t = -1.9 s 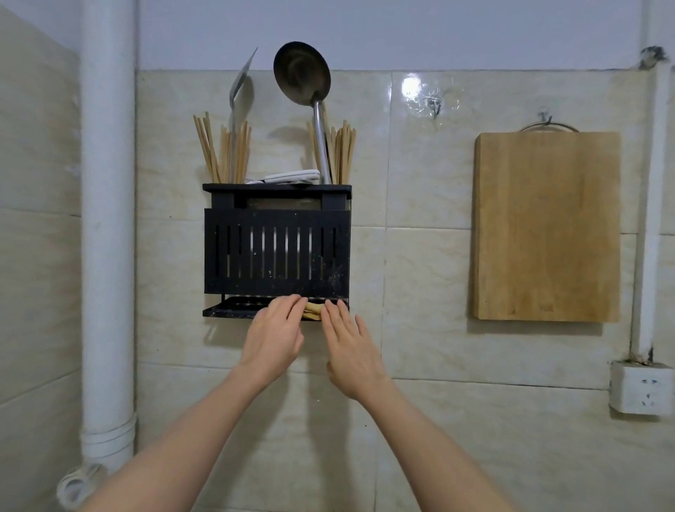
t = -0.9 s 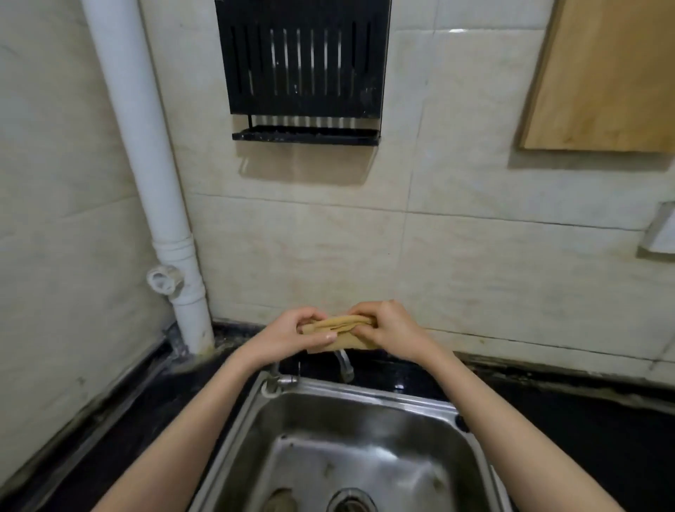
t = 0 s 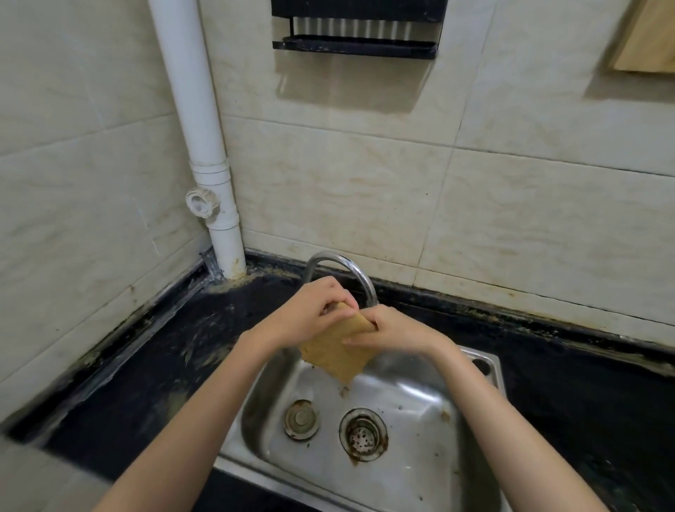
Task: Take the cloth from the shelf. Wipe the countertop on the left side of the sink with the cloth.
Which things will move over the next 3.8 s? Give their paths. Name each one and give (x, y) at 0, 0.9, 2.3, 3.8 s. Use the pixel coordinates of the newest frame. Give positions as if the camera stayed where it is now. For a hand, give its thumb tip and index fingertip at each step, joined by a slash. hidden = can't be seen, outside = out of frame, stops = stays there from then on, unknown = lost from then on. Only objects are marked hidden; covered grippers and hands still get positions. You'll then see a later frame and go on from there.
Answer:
yellow cleaning cloth: (337, 344) (278, 348) (244, 342) (254, 304)
left hand: (354, 311)/(361, 313) (115, 451)/(108, 428) (129, 451)/(107, 443) (127, 447)/(109, 446)
right hand: (338, 340)/(341, 337) (275, 335)/(277, 340) (237, 348)/(246, 331) (246, 310)/(256, 296)

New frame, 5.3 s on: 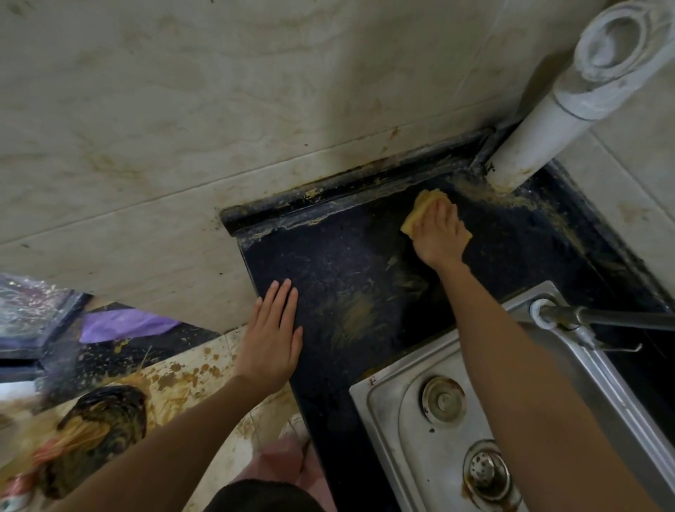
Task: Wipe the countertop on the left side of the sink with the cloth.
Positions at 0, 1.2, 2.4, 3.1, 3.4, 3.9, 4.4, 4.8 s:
yellow cleaning cloth: (432, 217) (465, 276) (419, 269) (386, 338) (366, 348) (342, 352) (349, 342) (358, 298)
left hand: (301, 320)/(289, 290) (300, 323)/(289, 290) (301, 324)/(291, 288) (301, 324)/(291, 290) (300, 325)/(290, 294) (290, 341)/(280, 309) (288, 347)/(281, 303) (288, 346)/(281, 304)
right hand: (420, 221)/(437, 201) (454, 282)/(473, 260) (406, 279)/(420, 253) (377, 356)/(392, 331) (356, 368)/(373, 342) (324, 376)/(341, 346) (333, 363)/(348, 329) (346, 308)/(361, 277)

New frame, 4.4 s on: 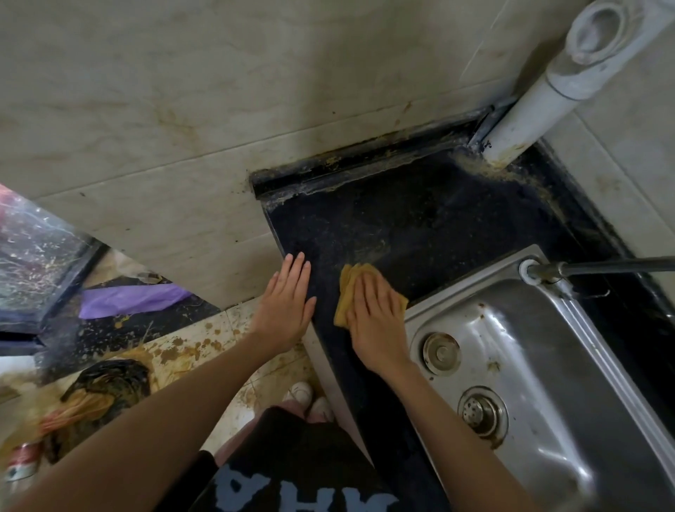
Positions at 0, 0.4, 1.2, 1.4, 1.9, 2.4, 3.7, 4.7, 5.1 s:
yellow cleaning cloth: (365, 293) (372, 256) (370, 290) (391, 254) (337, 271) (356, 298) (320, 250) (325, 329) (526, 486)
left hand: (315, 295)/(305, 259) (314, 294)/(305, 260) (297, 288)/(291, 254) (297, 288)/(292, 253) (296, 291)/(291, 258) (294, 293)/(290, 254) (270, 285)/(268, 248) (315, 317)/(325, 287) (448, 410)/(464, 378)
right hand: (352, 311)/(363, 284) (362, 265)/(375, 239) (358, 306)/(364, 281) (377, 262)/(392, 238) (326, 288)/(331, 260) (347, 320)/(349, 292) (318, 266)/(317, 235) (326, 341)/(324, 339) outside/(531, 493)

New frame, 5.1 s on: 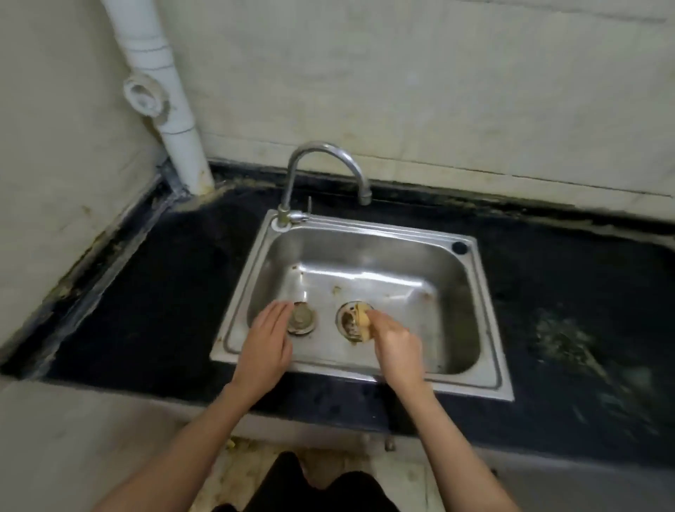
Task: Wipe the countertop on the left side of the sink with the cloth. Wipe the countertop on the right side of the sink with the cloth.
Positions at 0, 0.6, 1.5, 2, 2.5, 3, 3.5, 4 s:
yellow cleaning cloth: (363, 321) outside outside outside outside outside outside outside
left hand: (286, 334)/(287, 311) (632, 479)/(638, 443) outside outside outside outside outside outside
right hand: (376, 340)/(366, 321) outside outside outside outside outside outside outside

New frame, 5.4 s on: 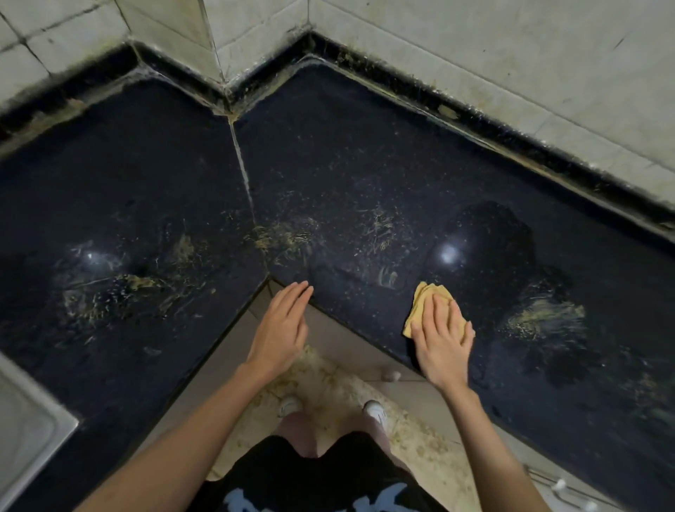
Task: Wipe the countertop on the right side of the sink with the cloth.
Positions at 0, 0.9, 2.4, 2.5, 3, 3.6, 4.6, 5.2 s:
yellow cleaning cloth: (431, 311) (387, 289) (451, 215) (444, 190) (379, 190) (399, 217) (374, 268) (299, 263)
left hand: (304, 312)/(306, 287) (338, 294)/(326, 274) (342, 287)/(322, 282) (341, 287)/(322, 281) (342, 286)/(321, 281) (341, 292)/(322, 283) (336, 303)/(321, 285) (281, 317)/(264, 300)
right hand: (417, 320)/(429, 296) (380, 306)/(380, 280) (446, 224)/(444, 206) (438, 197)/(440, 181) (382, 198)/(374, 180) (396, 231)/(387, 216) (374, 285)/(364, 266) (293, 283)/(282, 258)

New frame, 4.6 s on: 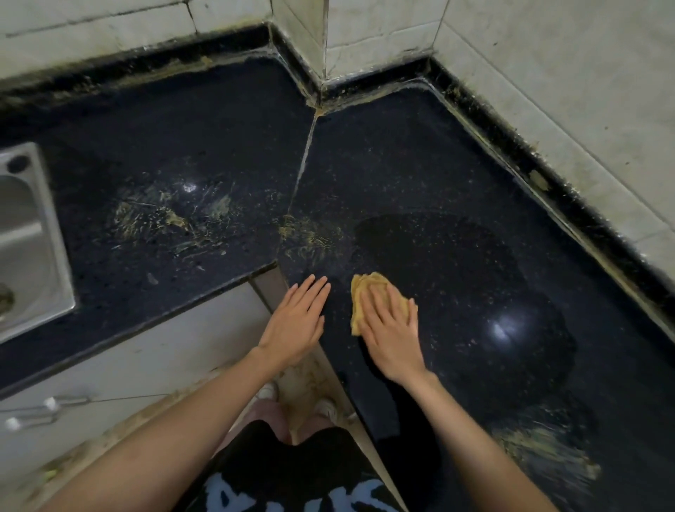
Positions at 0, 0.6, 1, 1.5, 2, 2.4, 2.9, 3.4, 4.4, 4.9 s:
yellow cleaning cloth: (376, 302) (305, 263) (297, 259) (357, 259) (311, 261) (316, 232) (346, 192) (376, 181) (305, 177) (324, 215)
left hand: (320, 316)/(318, 293) (262, 303)/(261, 281) (251, 269)/(254, 248) (265, 272)/(273, 246) (262, 282)/(269, 269) (264, 282)/(270, 269) (264, 280)/(272, 262) (264, 281)/(272, 261) (257, 274)/(264, 249) (224, 276)/(230, 257)
right hand: (366, 318)/(368, 295) (289, 279)/(294, 251) (284, 272)/(289, 246) (346, 271)/(356, 249) (302, 273)/(304, 257) (304, 248)/(311, 224) (331, 206)/(339, 184) (361, 189)/(374, 172) (297, 189)/(295, 170) (313, 231)/(314, 210)

